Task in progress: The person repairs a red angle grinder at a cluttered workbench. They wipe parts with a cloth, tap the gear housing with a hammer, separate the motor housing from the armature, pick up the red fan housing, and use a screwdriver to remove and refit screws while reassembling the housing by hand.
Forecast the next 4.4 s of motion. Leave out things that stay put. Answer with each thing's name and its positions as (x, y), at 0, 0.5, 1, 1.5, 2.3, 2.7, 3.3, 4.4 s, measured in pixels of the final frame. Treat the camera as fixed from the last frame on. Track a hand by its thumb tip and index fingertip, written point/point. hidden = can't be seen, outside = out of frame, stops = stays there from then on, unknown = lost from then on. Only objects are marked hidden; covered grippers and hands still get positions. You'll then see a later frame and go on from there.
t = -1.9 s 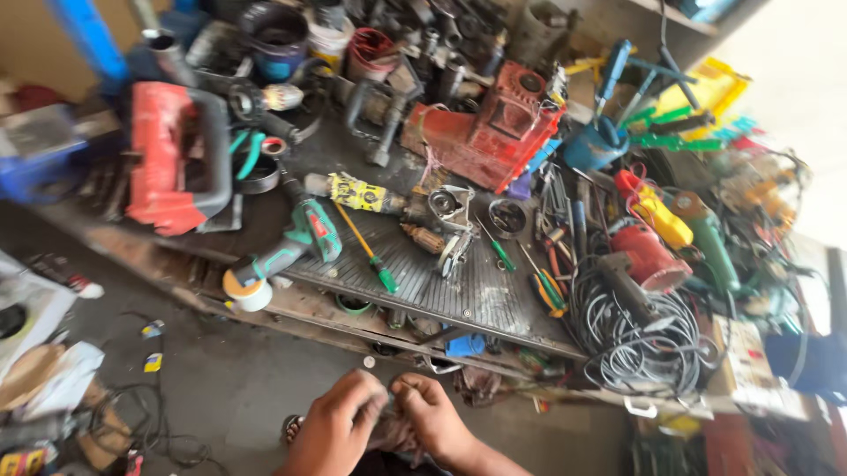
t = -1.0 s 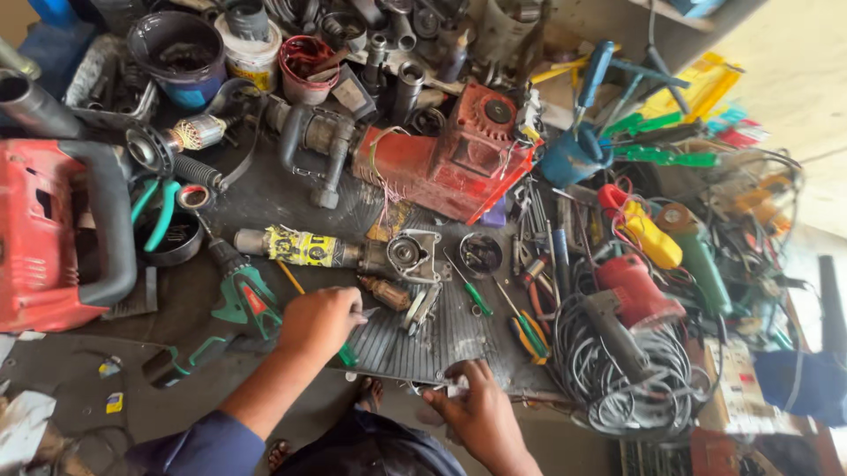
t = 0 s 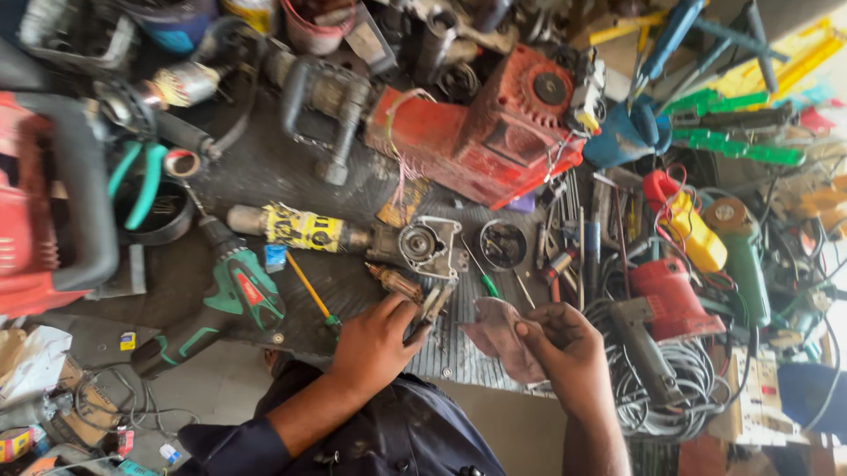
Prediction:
pink cloth rag: (503, 337) (451, 282) (440, 293) (475, 293) (417, 306) (410, 326) (408, 341) (410, 341)
armature with fan and end plate: (412, 292) (424, 302) (411, 309) (421, 309) (433, 326) (410, 317) (413, 327) (408, 332)
small ball bearing: hidden (404, 309) (386, 313) (367, 316) (391, 329) (396, 310) (375, 333) (419, 322)
left hand: (427, 332)/(413, 314) (449, 358)/(451, 340) (400, 331)/(388, 323) (368, 327)/(358, 311) (389, 344)/(390, 318) (393, 323)/(389, 304) (374, 345)/(368, 324) (402, 354)/(413, 328)
right hand: (524, 327)/(529, 319) (442, 312)/(443, 296) (433, 321)/(429, 309) (448, 325)/(447, 301) (405, 333)/(436, 293) (415, 349)/(423, 306) (396, 355)/(400, 311) (393, 361)/(386, 319)

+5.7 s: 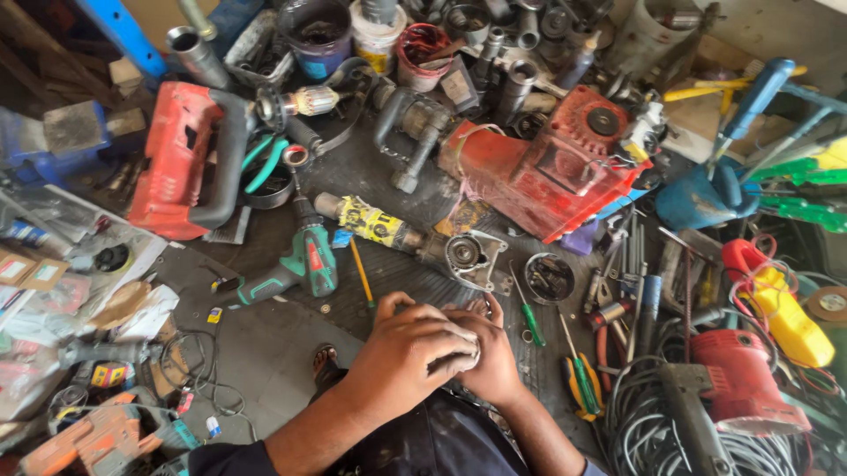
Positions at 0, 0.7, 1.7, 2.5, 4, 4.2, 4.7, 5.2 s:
pink cloth rag: (468, 346) (565, 411) (590, 388) (611, 308) (517, 356) (514, 358) (498, 332) (530, 324)
armature with fan and end plate: (468, 344) (580, 424) (612, 399) (602, 344) (507, 348) (503, 351) (495, 367) (532, 360)
small ball bearing: hidden (587, 431) (618, 412) (592, 353) (492, 340) (493, 347) (506, 358) (520, 370)
hammer with blue-black handle: (650, 304) (650, 304) (524, 329) (486, 389) (413, 348) (435, 349) (453, 368) (429, 418)
left hand: (467, 364)/(467, 350) (657, 340)/(673, 339) (495, 360)/(477, 337) (470, 430)/(464, 389) (413, 379)/(405, 365) (428, 376)/(421, 364) (437, 395)/(430, 368) (410, 436)/(408, 393)
right hand: (443, 354)/(439, 330) (544, 411)/(555, 408) (578, 386)/(597, 374) (575, 328)/(589, 318) (520, 398)/(523, 336) (517, 387)/(513, 332) (478, 377)/(481, 333) (521, 351)/(532, 340)

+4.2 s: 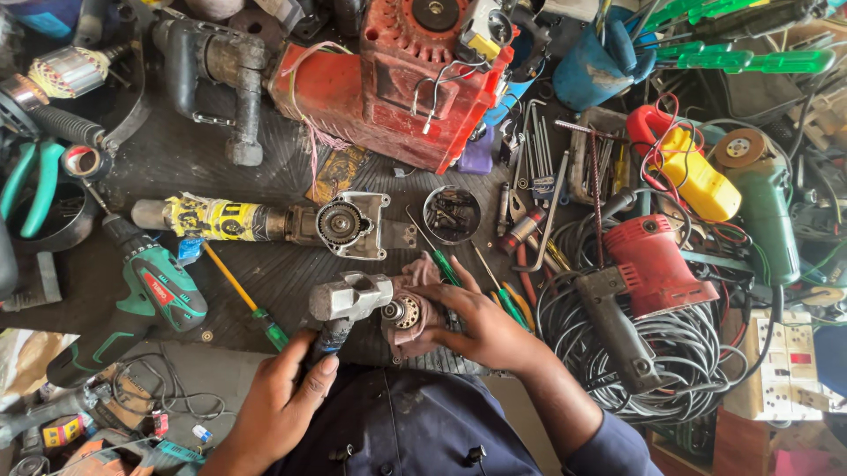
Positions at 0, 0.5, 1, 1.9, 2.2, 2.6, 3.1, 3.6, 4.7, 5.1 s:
pink cloth rag: (417, 315) (400, 287) (423, 271) (427, 315) (416, 304) (420, 306) (418, 305) (430, 306) (394, 311) (405, 313)
armature with fan and end plate: (404, 312) (407, 325) (435, 310) (431, 339) (429, 313) (438, 314) (435, 321) (443, 326) (402, 328) (407, 327)
small ball bearing: (392, 311) (408, 318) (425, 325) (429, 348) (427, 311) (433, 311) (426, 327) (434, 335) (392, 333) (402, 334)
hammer with blue-black handle: (337, 328) (362, 340) (350, 409) (311, 389) (298, 382) (293, 382) (339, 401) (331, 391) (327, 383) (301, 364)
left hand: (332, 365)/(325, 350) (346, 381)/(336, 351) (325, 437)/(315, 390) (340, 465)/(336, 426) (294, 413)/(277, 381) (293, 413)/(280, 391) (333, 416)/(320, 381) (324, 419)/(302, 382) (314, 416)/(299, 386) (301, 394)/(285, 388)
right hand: (427, 344)/(410, 287) (392, 340)/(381, 294) (424, 304)/(430, 291) (428, 342)/(428, 324) (407, 334)/(427, 293) (420, 346)/(423, 301) (409, 322)/(414, 307) (417, 309)/(421, 301) (388, 355)/(397, 280) (426, 332)/(421, 293)

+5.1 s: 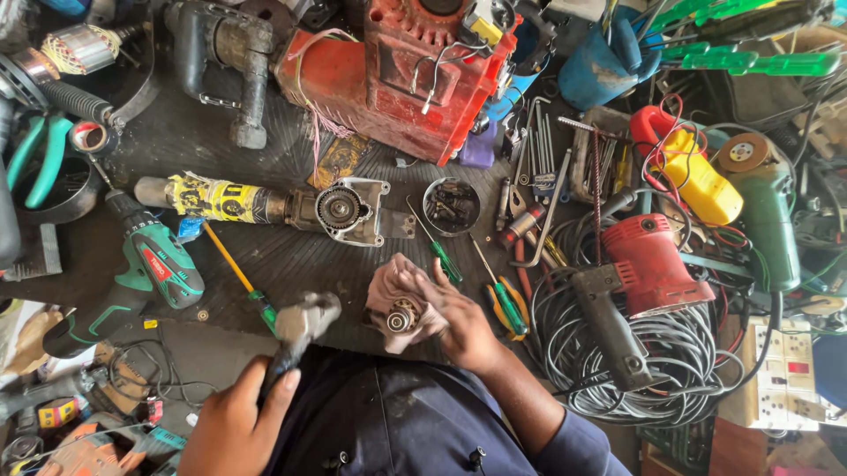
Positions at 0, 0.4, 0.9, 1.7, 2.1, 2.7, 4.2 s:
pink cloth rag: (401, 301) (519, 262) (528, 215) stops
armature with fan and end plate: (402, 315) (395, 292) (402, 326) (404, 320) (324, 341) (383, 236) (369, 214)
small ball bearing: (397, 321) (351, 305) hidden hidden hidden (466, 253) (365, 216)
hammer with blue-black handle: (294, 344) (326, 323) (349, 295) (312, 291) stops
left hand: (292, 376)/(278, 370) (322, 341)/(316, 314) (327, 320)/(327, 289) (321, 360)/(343, 235) (239, 377)/(337, 273) (323, 288)/(362, 173) (343, 252)/(355, 151)
right hand: (420, 321)/(417, 280) (499, 263)/(521, 230) (421, 315)/(442, 300) (421, 348)/(409, 359) (321, 360)/(314, 367) (356, 353)/(398, 316) (376, 253)/(394, 151)

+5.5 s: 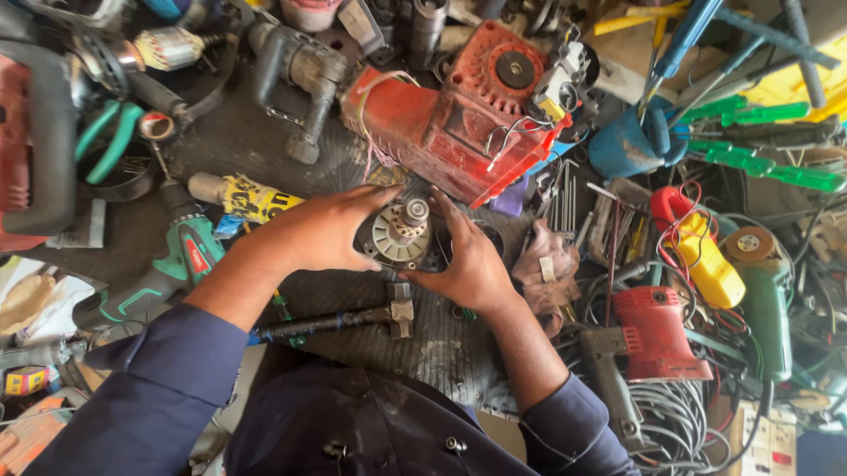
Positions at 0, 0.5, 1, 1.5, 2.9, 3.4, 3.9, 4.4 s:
small ball bearing: (417, 209) (427, 218) (421, 212) (413, 227) (415, 215) (418, 225) stops
red motor housing with grey handle: (654, 335) (654, 335) (654, 335) (654, 335) (654, 335) (654, 335) (656, 347) (717, 416)
metal gear housing with yellow label: (294, 209) (296, 212) (290, 202) (298, 205) (287, 212) (279, 217) (304, 225) (304, 225)
left hand: (373, 268)/(399, 183) (374, 270)/(401, 189) (369, 269)/(405, 183) (362, 275)/(399, 203) (365, 270)/(389, 203) (361, 277)/(384, 204) (262, 320)/(280, 297) (287, 295)/(299, 271)
right hand: (406, 278)/(440, 186) (406, 281)/(445, 190) (404, 279)/(439, 181) (399, 285)/(433, 186) (402, 287)/(458, 189) (398, 290)/(463, 194) (579, 409)/(635, 407) outside

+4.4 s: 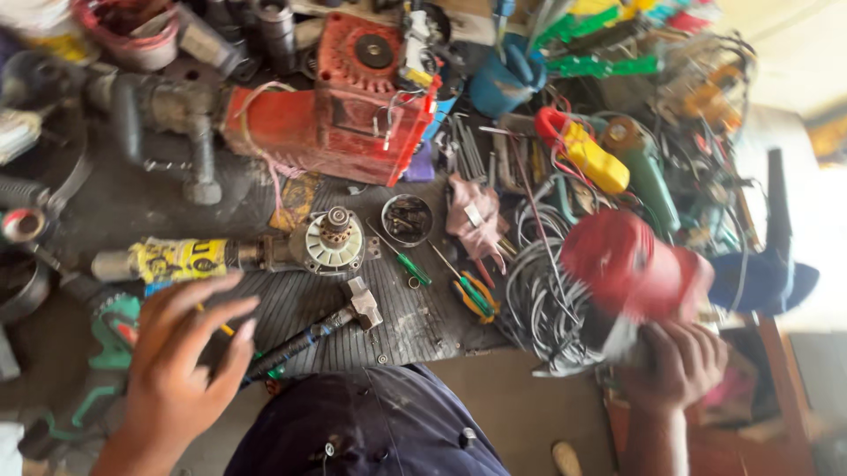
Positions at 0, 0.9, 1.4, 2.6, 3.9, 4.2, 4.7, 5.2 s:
red motor housing with grey handle: (630, 271) (436, 343) (397, 279) (337, 205) (349, 215) (336, 220) (328, 241) (335, 263)
coiled grey power cable: (556, 304) (556, 304) (583, 264) (603, 245) stops
left hand: (246, 325)/(248, 299) (448, 338)/(442, 307) (449, 293)/(444, 223) (381, 274)/(337, 165) (356, 269)/(326, 184) (345, 274)/(321, 192) (328, 295)/(317, 209) (355, 294)/(337, 214)
right hand: (626, 331)/(646, 319) (477, 264)/(468, 220) (565, 330)/(584, 293) (432, 290)/(443, 257) (397, 224)/(402, 202) (400, 221)/(394, 207) (398, 255)/(394, 235) (388, 289)/(394, 257)

